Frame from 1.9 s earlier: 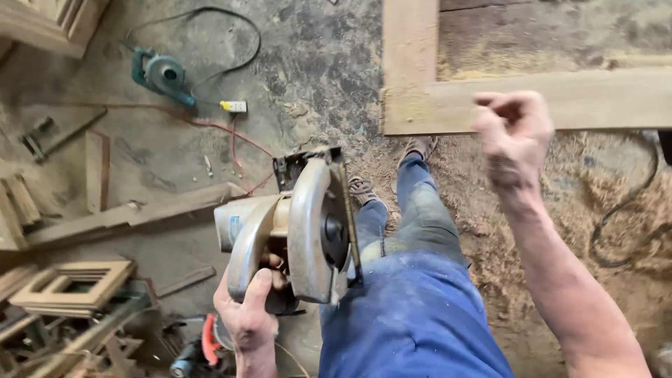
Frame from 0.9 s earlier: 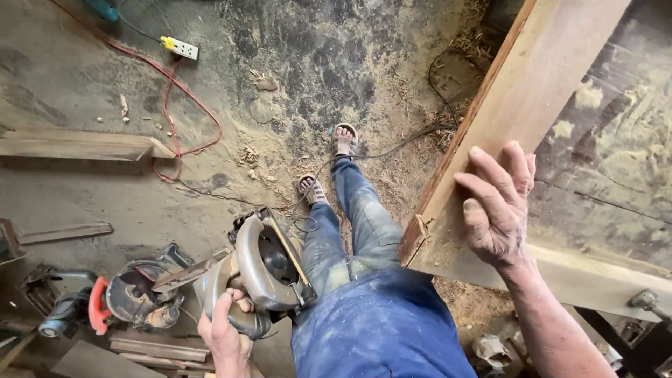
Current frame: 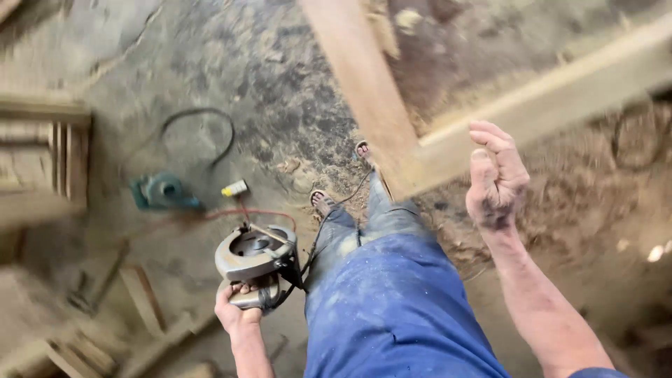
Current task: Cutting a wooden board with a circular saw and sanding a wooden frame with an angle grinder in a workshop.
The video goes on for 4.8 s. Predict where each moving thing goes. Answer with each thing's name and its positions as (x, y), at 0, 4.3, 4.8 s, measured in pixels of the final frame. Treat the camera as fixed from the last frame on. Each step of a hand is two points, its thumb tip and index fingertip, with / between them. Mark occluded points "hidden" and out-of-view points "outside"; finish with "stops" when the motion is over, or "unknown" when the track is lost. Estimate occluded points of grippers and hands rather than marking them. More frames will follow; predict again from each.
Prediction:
silver circular saw: (257, 266) (230, 267) (230, 269)
left hand: (231, 286)/(231, 291) (211, 284)/(208, 290) (215, 284)/(211, 291)
right hand: (482, 154)/(470, 139) (328, 215)/(353, 186) (342, 209)/(359, 177)

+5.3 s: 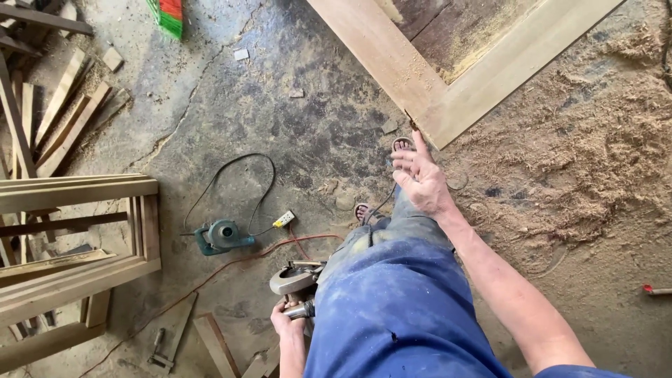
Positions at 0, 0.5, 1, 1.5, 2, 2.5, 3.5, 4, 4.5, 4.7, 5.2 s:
silver circular saw: (296, 286) (286, 258) (247, 74) outside outside outside outside outside outside stops
left hand: (285, 302)/(283, 309) (255, 269)/(259, 276) (230, 89)/(222, 85) (253, 22)/(243, 19) (249, 4)/outside outside outside outside outside outside outside
right hand: (396, 175)/(392, 155) (399, 127)/(387, 120) (333, 91)/(324, 92) outside outside outside outside outside outside outside outside

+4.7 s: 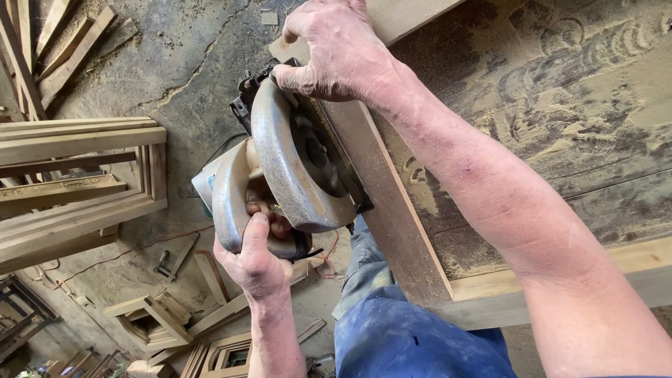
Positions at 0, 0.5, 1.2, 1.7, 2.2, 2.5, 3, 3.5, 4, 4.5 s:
silver circular saw: (280, 165) (277, 162) (275, 158) (283, 162) (277, 153) (274, 152) (274, 150) (275, 149) (272, 148) (270, 143)
left hand: (262, 216)/(258, 211) (260, 212)/(257, 209) (255, 209)/(252, 205) (265, 213)/(258, 211) (256, 209)/(251, 203) (251, 207)/(249, 202) (253, 205)/(251, 195) (254, 199)/(253, 196) (253, 195)/(251, 192) (250, 193)/(244, 192)
right hand: (279, 72)/(288, 42) (274, 68)/(293, 44) (273, 63)/(297, 45) (280, 73)/(293, 48) (276, 62)/(291, 45) (274, 61)/(292, 46) (270, 55)/(293, 50) (267, 52)/(292, 51) (265, 48)/(291, 48) (261, 45)/(290, 48)

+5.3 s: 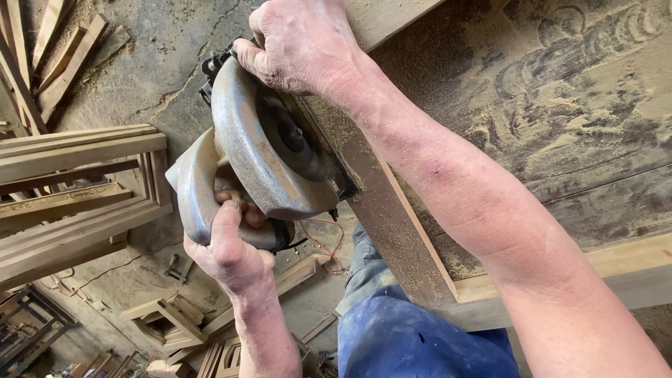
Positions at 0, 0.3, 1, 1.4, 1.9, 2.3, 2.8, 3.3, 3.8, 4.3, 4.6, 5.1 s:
silver circular saw: (253, 151) (252, 149) (251, 147) (249, 146) (249, 144) (247, 143) (245, 141) (243, 136) (240, 131) (180, 157) (240, 240) (266, 266)
left hand: (234, 206)/(229, 202) (235, 203)/(233, 193) (233, 206)/(229, 197) (231, 198)/(227, 189) (229, 196)/(222, 191) (228, 193)/(224, 189) (224, 190)/(213, 187) (223, 190)/(217, 181) (216, 179)/(213, 167) (139, 213)/(121, 164) (212, 261)/(211, 258) (249, 276)/(247, 277)
right hand: (235, 47)/(273, 49) (233, 44)/(275, 47) (239, 52)/(272, 49) (235, 44)/(271, 43) (227, 39)/(270, 38) (227, 36)/(270, 38) (223, 34)/(270, 32) (216, 27)/(263, 31) (207, 15)/(250, 13) outside/(270, 17) (309, 175)/(300, 124) (420, 321)/(418, 312)

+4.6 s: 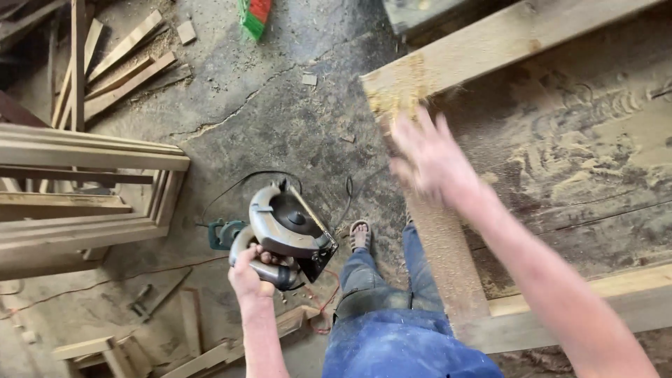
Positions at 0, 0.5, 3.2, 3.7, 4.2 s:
silver circular saw: (286, 236) (283, 283) (655, 302) (669, 299) (655, 295)
left hand: (257, 250)/(255, 248) (264, 291)/(261, 292) (658, 305)/(640, 293) outside/(661, 282) (662, 294)/(643, 281)
right hand: (389, 166)/(390, 127) (448, 339)/(450, 324) unknown

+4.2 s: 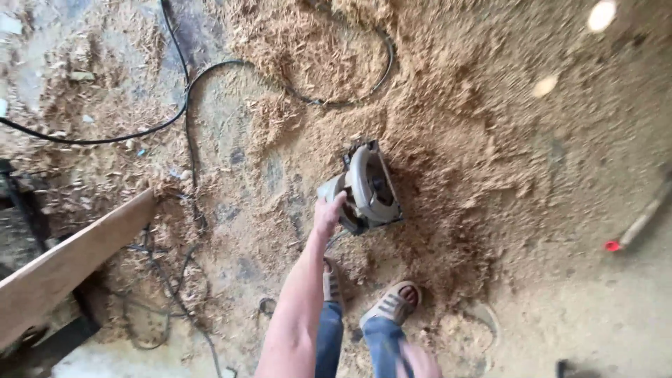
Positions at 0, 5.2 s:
silver circular saw: (360, 189) outside
left hand: (351, 191)/(341, 194) outside
right hand: (392, 358)/(398, 341) outside

